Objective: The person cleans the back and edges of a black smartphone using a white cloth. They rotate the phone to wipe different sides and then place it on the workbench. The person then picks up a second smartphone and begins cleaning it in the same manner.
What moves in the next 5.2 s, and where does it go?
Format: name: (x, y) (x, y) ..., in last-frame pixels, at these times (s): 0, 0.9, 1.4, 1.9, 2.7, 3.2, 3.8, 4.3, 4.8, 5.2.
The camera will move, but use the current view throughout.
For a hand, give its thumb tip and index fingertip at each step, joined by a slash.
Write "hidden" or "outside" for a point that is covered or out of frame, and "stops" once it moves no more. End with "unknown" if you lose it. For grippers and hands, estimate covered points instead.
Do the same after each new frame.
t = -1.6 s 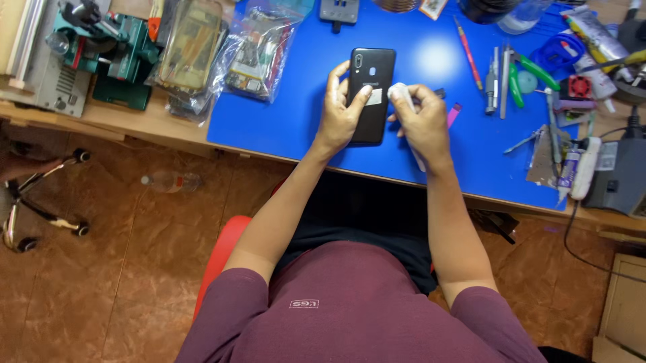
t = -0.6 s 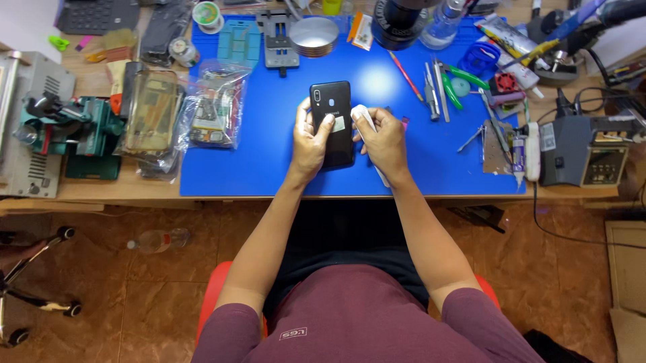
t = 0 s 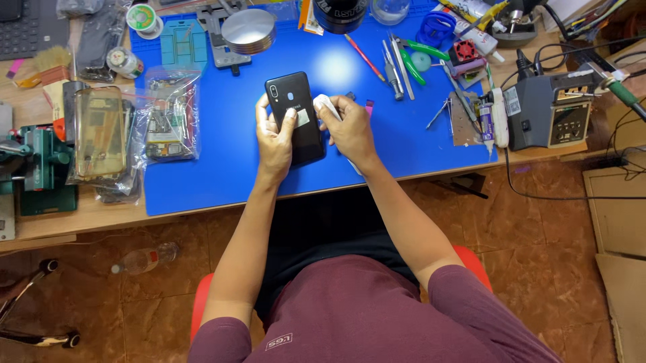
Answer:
white cleaning cloth: (329, 111) (330, 125) (323, 116) (324, 129) (318, 108) (318, 138) (318, 125) (320, 140) (318, 144) (318, 154)
left hand: (292, 110)/(276, 91) (290, 108)/(271, 85) (299, 108)/(266, 78) (290, 96)/(261, 74) (296, 104)/(269, 77) (290, 100)/(264, 79) (296, 102)/(269, 77) (297, 103)/(268, 81) (291, 100)/(266, 80) (285, 96)/(280, 87)
right hand: (319, 108)/(317, 109) (312, 103)/(315, 110) (318, 101)/(328, 120) (313, 123)/(328, 137) (313, 95)/(326, 112) (314, 130)/(327, 143) (315, 109)/(327, 123) (317, 127)/(327, 139) (316, 131)/(324, 143) (317, 141)/(328, 153)

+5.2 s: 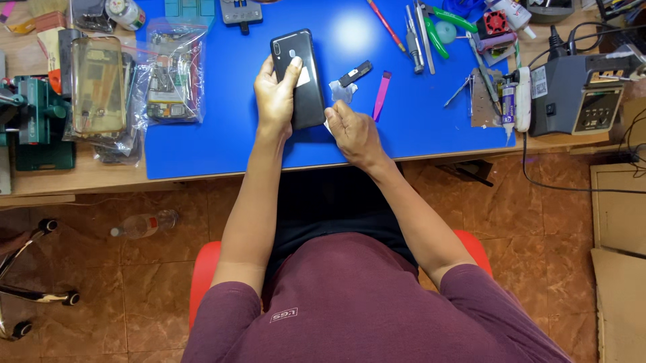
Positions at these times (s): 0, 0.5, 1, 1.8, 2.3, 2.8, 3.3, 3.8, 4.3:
black Samsung smartphone: (298, 80) (281, 79) (277, 71) (321, 80) (322, 83) (320, 80) (318, 79) (311, 65) (302, 71)
white cleaning cloth: (329, 125) (335, 110) (330, 134) (367, 101) (364, 106) (352, 109) (345, 121) stops
left hand: (298, 59)/(292, 49) (281, 67)/(285, 56) (265, 54)/(272, 42) (299, 75)/(302, 72) (306, 79)/(306, 63) (303, 78)/(301, 62) (300, 76)/(296, 62) (296, 71)/(297, 57) (302, 65)/(301, 62)
right hand: (328, 112)/(339, 126) (336, 86)/(340, 102) (326, 104)/(329, 116) (368, 54)/(365, 73) (367, 56)/(362, 74) (354, 63)/(351, 80) (348, 72)/(341, 87) (337, 80)/(332, 94) (327, 82)/(336, 100)

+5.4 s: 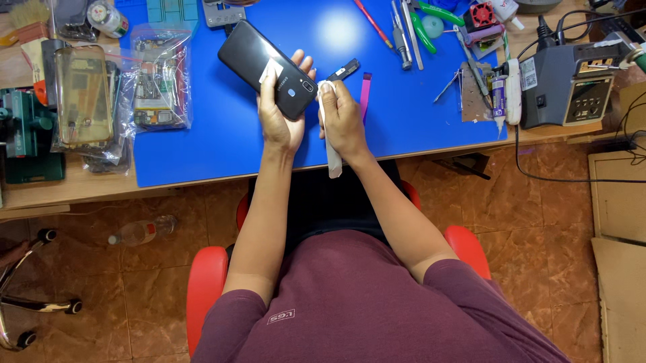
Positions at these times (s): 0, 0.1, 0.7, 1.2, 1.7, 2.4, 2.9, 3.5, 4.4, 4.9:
black Samsung smartphone: (268, 70) (264, 72) (262, 78) (262, 73) (265, 65) (289, 76) (285, 72) (288, 71) (287, 88) (269, 73)
white cleaning cloth: (328, 129) (328, 129) (326, 132) (323, 142) (342, 129) (314, 85) (317, 82) (320, 76) (359, 68) (324, 100)
left hand: (272, 70)/(282, 56) (271, 72)/(282, 64) (269, 71)/(275, 56) (264, 65)/(271, 50) (240, 70)/(269, 42) (285, 74)/(270, 45) (288, 71)/(261, 38) (313, 81)/(265, 38) (208, 63)/(278, 53) (273, 58)/(229, 22)
right hand: (325, 85)/(318, 101) (324, 86)/(318, 101) (320, 91)/(322, 102) (309, 102)/(315, 113) (329, 98)/(319, 102) (305, 86)/(293, 72) (306, 83)/(298, 66) (310, 84)/(302, 49) (325, 70)/(330, 58) (314, 98)/(301, 70)

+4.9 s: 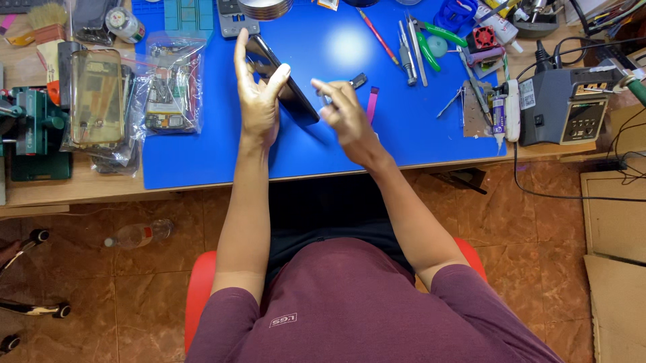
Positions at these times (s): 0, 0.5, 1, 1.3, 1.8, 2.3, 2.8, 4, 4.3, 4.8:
black Samsung smartphone: (281, 81) (290, 77) (292, 77) (291, 76) (292, 76) (297, 79) (286, 77) stops
white cleaning cloth: (334, 109) (321, 81) (322, 80) (324, 83) (337, 99) (337, 112) (331, 102) (330, 87) (330, 86) (327, 93)
left hand: (286, 67)/(245, 31) (289, 62)/(253, 25) (295, 62)/(256, 26) (295, 62)/(244, 26) (294, 64)/(276, 50) (300, 65)/(287, 67) (295, 74)/(307, 66) (287, 68)/(317, 65) (291, 68)/(311, 65) (297, 74)/(317, 69)
right hand: (325, 106)/(313, 80) (321, 73)/(323, 75) (320, 73)/(324, 75) (321, 77)/(325, 79) (319, 94)/(329, 100) (328, 106)/(336, 119) (319, 92)/(326, 108) (326, 78)/(328, 90) (329, 76)/(330, 88) (321, 84)/(330, 99)

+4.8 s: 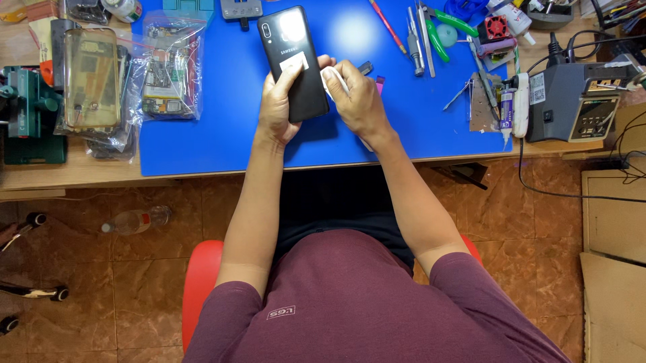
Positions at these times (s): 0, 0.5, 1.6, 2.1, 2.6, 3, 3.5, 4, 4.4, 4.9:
black Samsung smartphone: (294, 64) (287, 69) (272, 70) (278, 66) (276, 66) (276, 67) (275, 67) stops
white cleaning cloth: (332, 83) (335, 129) (331, 124) (325, 125) (317, 124) (320, 121) (324, 122) (325, 123) (324, 123) (317, 129)
left hand: (301, 61)/(323, 57) (293, 61)/(304, 54) (279, 62)/(285, 54) (287, 62)/(293, 54) (285, 60)/(288, 51) (285, 60)/(289, 53) (284, 63)/(285, 54) (283, 63)/(287, 56) (281, 63)/(285, 55) (277, 61)/(283, 53)
right hand: (326, 73)/(335, 89) (331, 88)/(334, 104) (327, 74)/(335, 98) (330, 78)/(331, 97) (328, 78)/(330, 95) (330, 74)/(329, 92) (328, 74)/(329, 93) (327, 74)/(328, 92) (328, 75)/(327, 93) (324, 82)/(325, 99)

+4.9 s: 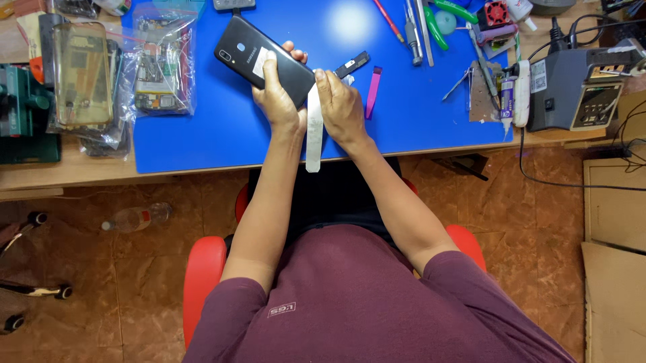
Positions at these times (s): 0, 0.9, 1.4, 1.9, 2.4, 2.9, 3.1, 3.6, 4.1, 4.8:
black Samsung smartphone: (264, 61) (262, 56) (262, 66) (268, 64) (267, 58) (268, 51) (268, 52) (267, 52) (264, 54) (272, 42)
white cleaning cloth: (314, 123) (323, 136) (328, 104) (329, 90) (328, 85) (324, 81) (324, 80) (322, 77) (321, 75) (357, 126)
left hand: (271, 54)/(277, 46) (259, 55)/(260, 29) (262, 50)/(246, 39) (274, 43)/(257, 40) (302, 63)/(251, 39) (309, 67)/(257, 31) (308, 67)/(257, 33) (308, 69)/(258, 34) (302, 67)/(278, 47) (308, 57)/(266, 23)
right hand: (319, 75)/(322, 92) (309, 90)/(317, 109) (315, 106)/(313, 81) (323, 83)/(318, 75) (321, 76)/(317, 72) (322, 75)/(316, 69) (322, 73)/(317, 69) (322, 72)/(318, 68) (324, 78)/(321, 62) (329, 62)/(324, 53)

